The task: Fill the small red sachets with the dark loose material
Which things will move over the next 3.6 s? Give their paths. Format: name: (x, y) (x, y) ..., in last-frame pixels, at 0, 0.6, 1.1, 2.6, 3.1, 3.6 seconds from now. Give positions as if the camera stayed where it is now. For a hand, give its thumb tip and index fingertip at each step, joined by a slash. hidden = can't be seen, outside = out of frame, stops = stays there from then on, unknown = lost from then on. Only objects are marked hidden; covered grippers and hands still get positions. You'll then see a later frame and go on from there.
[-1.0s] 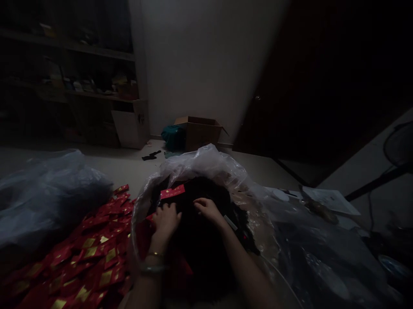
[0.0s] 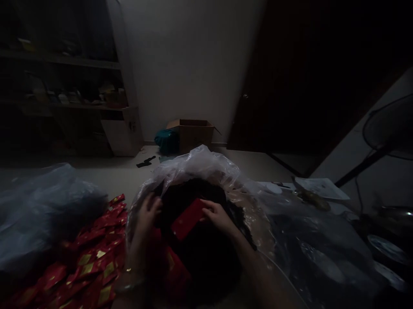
red sachet with gold label: (188, 219) (201, 220) (209, 220) (201, 234) (207, 227) (207, 225)
left hand: (149, 201)/(143, 196) (198, 213)/(203, 219) (206, 217)/(209, 207) (200, 222)/(205, 221) unknown
right hand: (200, 206)/(196, 198) (208, 212)/(204, 210) (213, 216)/(209, 218) (212, 220)/(206, 221) (205, 231)/(207, 231) (209, 232)/(205, 232)

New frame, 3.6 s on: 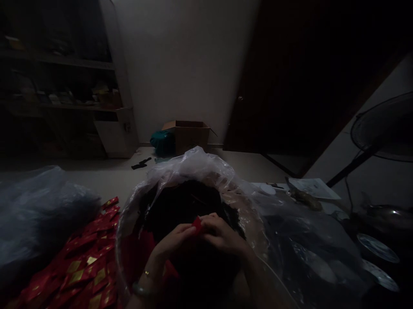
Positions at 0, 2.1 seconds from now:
red sachet with gold label: (196, 230) (204, 235)
right hand: (201, 236)/(197, 236) (195, 240)/(198, 246)

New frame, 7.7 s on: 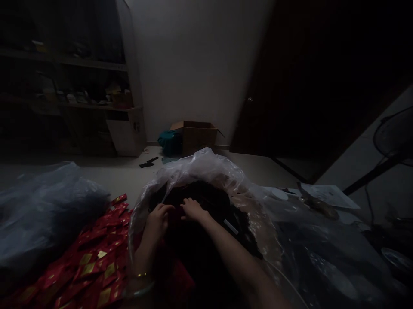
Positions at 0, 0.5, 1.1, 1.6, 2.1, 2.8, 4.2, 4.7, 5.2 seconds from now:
red sachet with gold label: (172, 216) (179, 218) (190, 222) (189, 222) (182, 220) (186, 217) (193, 217) (189, 215) (188, 217)
left hand: (167, 215)/(176, 211) (178, 212)/(180, 214) (190, 213)/(195, 214) (188, 217)/(193, 218) (182, 216)/(186, 217) (184, 215)/(189, 216) (192, 212)/(201, 218) (191, 210)/(195, 211) unknown
right hand: (180, 219)/(180, 210) (193, 210)/(190, 205) (205, 187)/(203, 189) (192, 190)/(191, 189) (191, 206)/(182, 198) (190, 211)/(183, 211) (192, 222)/(199, 224) (196, 211)/(194, 212) (193, 244)/(186, 240)

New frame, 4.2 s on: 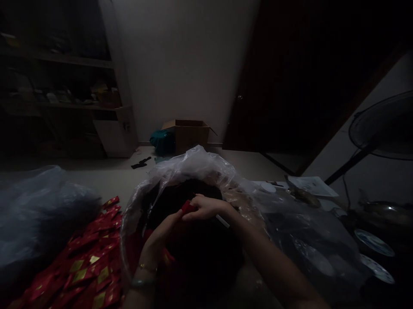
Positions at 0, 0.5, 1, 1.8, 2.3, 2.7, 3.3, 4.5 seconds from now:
left hand: (183, 210)/(192, 215) (182, 208)/(186, 209) unknown
right hand: (184, 220)/(190, 221) (186, 208)/(185, 210) (187, 241)/(179, 238) (192, 207)/(185, 200) (184, 220)/(178, 208) (187, 212)/(187, 218) (198, 190)/(199, 192) (196, 213)/(195, 207)

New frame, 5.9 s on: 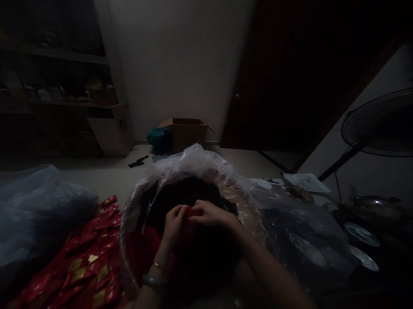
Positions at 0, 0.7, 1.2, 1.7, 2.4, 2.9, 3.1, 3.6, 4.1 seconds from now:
red sachet with gold label: (189, 222) (190, 228) (192, 224) (191, 232) (190, 220) (194, 225) (193, 230) (194, 226) (193, 230)
left hand: (188, 206)/(190, 209) (191, 207)/(191, 208) (203, 225)/(199, 225) (197, 210)/(203, 222) (201, 219)/(201, 212) (207, 226)/(202, 228) (193, 209)/(201, 220) (189, 208)/(201, 217) unknown
right hand: (191, 221)/(194, 222) (191, 206)/(194, 207) (187, 207)/(188, 208) (185, 208)/(186, 210) (221, 222)/(222, 213) (198, 210)/(194, 210) (199, 208)/(196, 208) (202, 204)/(199, 201) (200, 209)/(197, 205)

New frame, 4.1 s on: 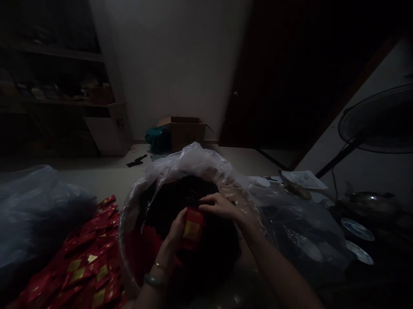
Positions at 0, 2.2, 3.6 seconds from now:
red sachet with gold label: hidden (170, 269) (195, 231)
right hand: (199, 207)/(196, 204) (155, 248)/(160, 251) (201, 213)/(202, 210)

